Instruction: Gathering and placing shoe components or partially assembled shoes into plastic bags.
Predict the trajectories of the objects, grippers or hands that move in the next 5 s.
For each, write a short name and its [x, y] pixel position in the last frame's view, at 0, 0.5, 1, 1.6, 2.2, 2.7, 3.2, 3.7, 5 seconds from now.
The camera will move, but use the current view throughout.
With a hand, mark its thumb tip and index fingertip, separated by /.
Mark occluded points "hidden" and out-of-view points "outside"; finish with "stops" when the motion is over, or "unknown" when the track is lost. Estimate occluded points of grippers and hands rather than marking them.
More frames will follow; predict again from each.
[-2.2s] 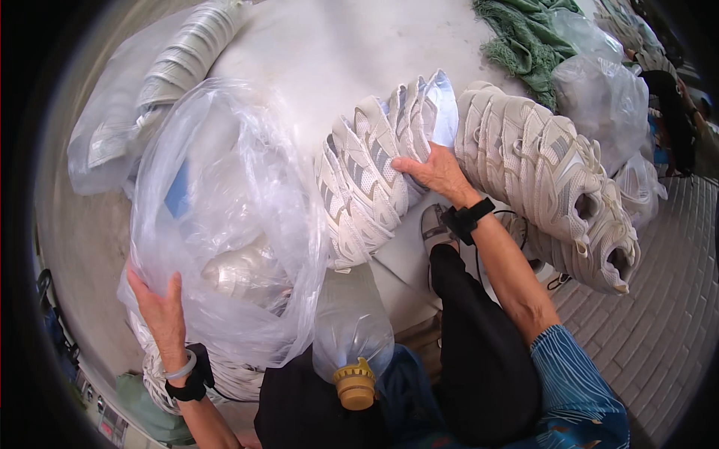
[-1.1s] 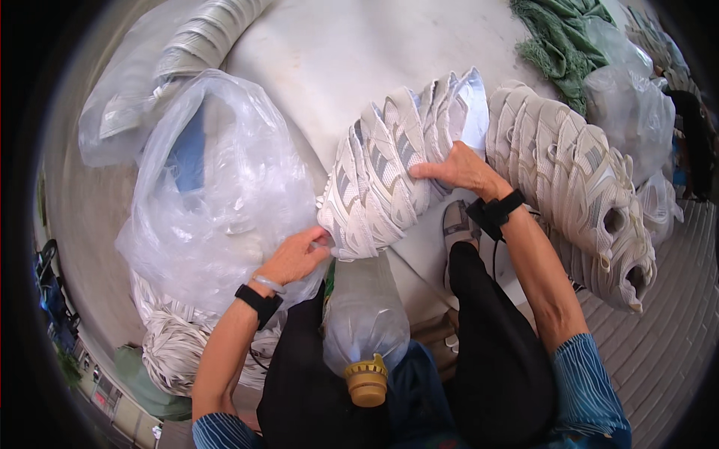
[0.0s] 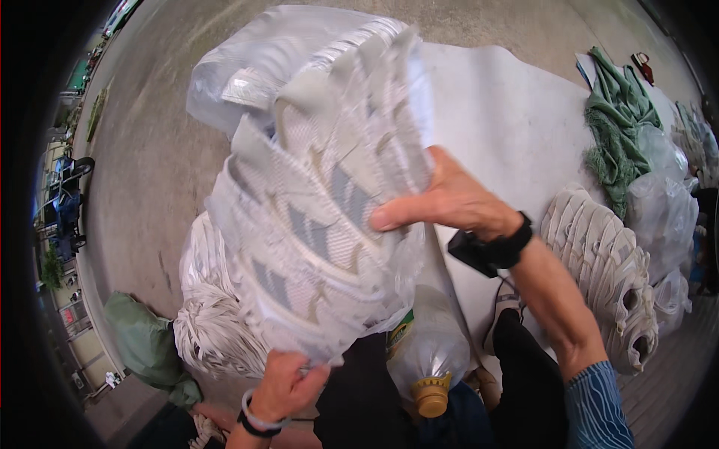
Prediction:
stack of white shoe uppers: [320, 196] [288, 259] [312, 213] [328, 204] [378, 233] [378, 242] [376, 235] [370, 240] [376, 262]
large clear plastic bag: [328, 205] [328, 205] [328, 205] [393, 193] [467, 259] [454, 247] [454, 247] [404, 201] [348, 215]
left hand: [327, 378]/[322, 371] [305, 396]/[291, 366] [339, 303]/[326, 295] [353, 290]/[338, 277] [408, 313]/[395, 300] [416, 313]/[401, 297] [401, 309]/[397, 302] [317, 196]/[313, 195] [348, 292]/[339, 271]
right hand: [375, 221]/[365, 174] [342, 237]/[322, 212] [352, 197]/[350, 195] [430, 165]/[423, 168] [574, 372]/[565, 372] [503, 388]/[495, 355] [396, 250]/[407, 206] [402, 251]/[401, 213] [404, 207]/[405, 198]

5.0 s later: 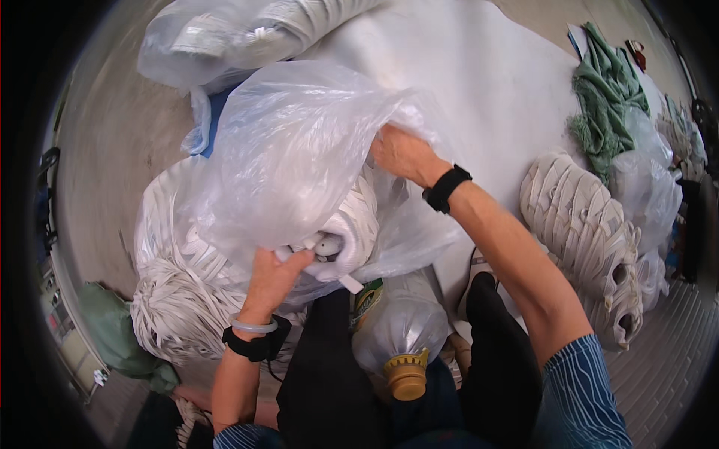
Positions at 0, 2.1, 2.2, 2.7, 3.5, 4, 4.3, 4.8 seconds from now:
stack of white shoe uppers: [343, 219] [299, 171] [297, 173] [303, 171] [285, 174] [290, 165] [281, 172] [286, 180]
large clear plastic bag: [309, 163] [327, 134] [324, 129] [323, 141] [316, 148] [310, 130] [311, 122] [263, 164]
left hand: [311, 255]/[300, 230] [265, 211]/[258, 198] [259, 206]/[253, 192] [254, 202]/[249, 191] [237, 199]/[235, 192] [231, 181]/[225, 171] [214, 188]/[207, 187] [104, 298]/[113, 299]
right hand: [375, 156]/[375, 147] [380, 104]/[390, 109] [390, 95]/[396, 96] [396, 123]/[393, 117] [317, 126]/[319, 127] [320, 123]/[317, 112] [319, 148]/[326, 128] [235, 210]/[231, 179]

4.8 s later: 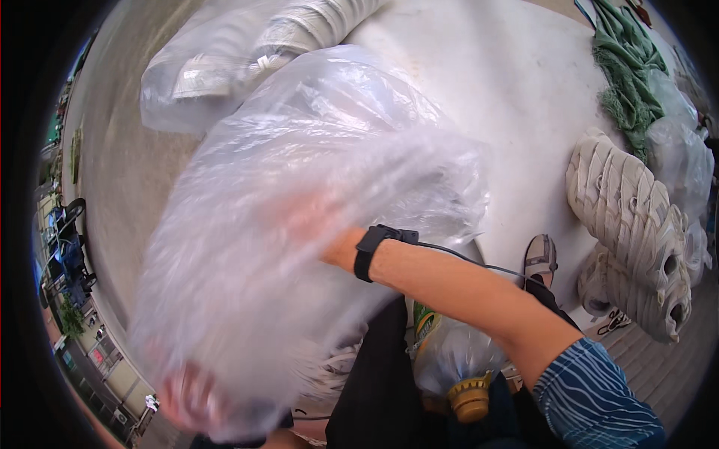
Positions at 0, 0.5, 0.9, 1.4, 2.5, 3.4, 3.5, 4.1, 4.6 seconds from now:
stack of white shoe uppers: [330, 212] [338, 222] [338, 200] [336, 204] hidden hidden hidden hidden hidden
large clear plastic bag: [303, 213] [261, 241] [276, 230] [338, 177] [353, 172] [407, 183] [400, 176] [533, 198] [533, 198]
stack of white shoe uppers: [624, 202] [624, 202] [624, 202] [624, 202] [624, 202] [624, 202] [624, 202] [623, 206] [600, 182]
left hand: [160, 356]/[170, 359] [137, 403]/[147, 364] [141, 383]/[104, 349] [318, 251]/[320, 214] [376, 170]/[405, 146] [356, 189]/[340, 188] [380, 206]/[364, 198] [639, 311]/[669, 290] [627, 261]/[653, 233]
right hand: [281, 249]/[272, 218] [342, 203]/[329, 188] [351, 144]/[360, 142] [342, 149]/[336, 136] [416, 210]/[412, 194] [484, 260]/[487, 243] [545, 296]/[552, 273] [636, 285]/[622, 262] [615, 268]/[630, 248]

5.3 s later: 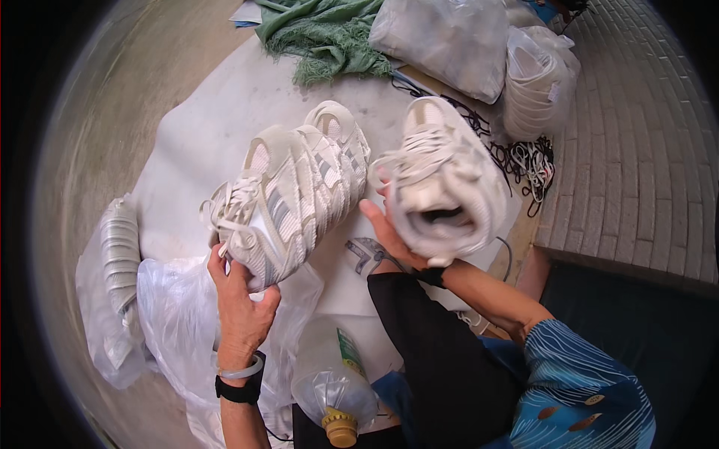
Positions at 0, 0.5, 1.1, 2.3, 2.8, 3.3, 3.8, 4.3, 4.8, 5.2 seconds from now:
stack of white shoe uppers: [290, 193] [278, 202] [278, 206] [285, 202] [283, 202] [278, 201] [282, 203] [288, 199] [282, 199] [284, 203]
stack of white shoe uppers: [438, 185] [407, 183] [384, 203] [443, 161] [432, 158] stops
left hand: [271, 288]/[249, 249] [262, 290]/[223, 264] [260, 293]/[233, 273] [261, 290]/[233, 272] [262, 292]/[233, 278] [258, 287]/[234, 271] [257, 291]/[234, 276] [259, 288]/[238, 273] [258, 288]/[233, 275] [257, 293]/[240, 275]
right hand: [362, 206]/[380, 181] [347, 245]/[339, 212] [400, 277]/[406, 278] [406, 243]/[383, 236] [300, 197]/[320, 181] [318, 141]/[337, 119] [333, 146]/[336, 141] [349, 128]/[374, 121] [314, 117]/[316, 127] [304, 141]/[305, 135]

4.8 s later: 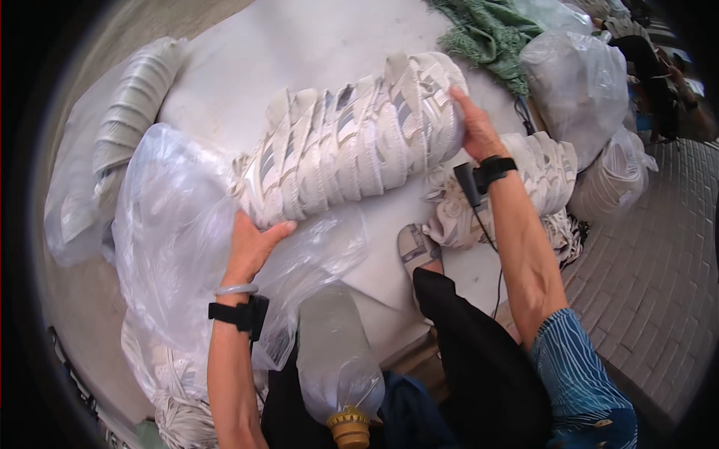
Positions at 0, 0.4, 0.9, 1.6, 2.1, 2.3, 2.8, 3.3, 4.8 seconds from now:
large clear plastic bag: [213, 236] [213, 236] [213, 236] [213, 236] [189, 229] [186, 233] [180, 245] stops
stack of white shoe uppers: [351, 140] [355, 146] [404, 158] [384, 166] [380, 165] [380, 165] [379, 166] [378, 166] [221, 237]
left hand: [291, 226]/[261, 193] [294, 233]/[274, 200] [362, 259]/[356, 230] [225, 254]/[232, 256] [107, 198]/[111, 182] [157, 262]/[151, 259] [215, 300]/[202, 279] [312, 228]/[293, 222] [202, 310]/[189, 299]
right hand: [453, 87]/[438, 95] [446, 104]/[436, 96] [513, 95]/[496, 88] [458, 103]/[456, 106] [459, 104]/[455, 107] [459, 104]/[455, 107] [455, 103]/[451, 104] [455, 127]/[455, 116] [235, 318]/[224, 279]

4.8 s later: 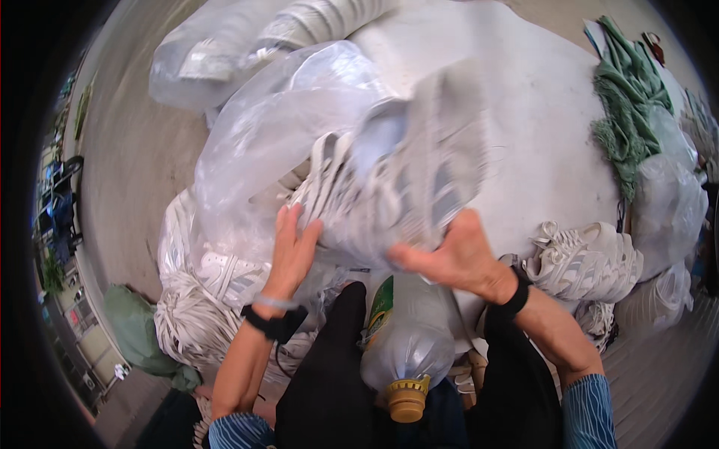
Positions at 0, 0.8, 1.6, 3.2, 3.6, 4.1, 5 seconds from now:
large clear plastic bag: [275, 140] [275, 140] [393, 125] [459, 177] [458, 201] [502, 223] [578, 223]
stack of white shoe uppers: [399, 174] [402, 169] [366, 192] [408, 186] [372, 173] [341, 184] [366, 166]
left hand: [311, 224]/[297, 207] [411, 309]/[423, 220] [360, 296]/[365, 280] [444, 166]/[474, 138] [406, 201]/[436, 188] [389, 194]/[400, 182] [379, 188]/[407, 179]
right hand: [400, 250]/[405, 210] [398, 277]/[389, 267] [486, 107]/[472, 105] [533, 251]/[544, 223] [550, 239]/[535, 246] [591, 330]/[580, 304] [651, 235]/[638, 216]

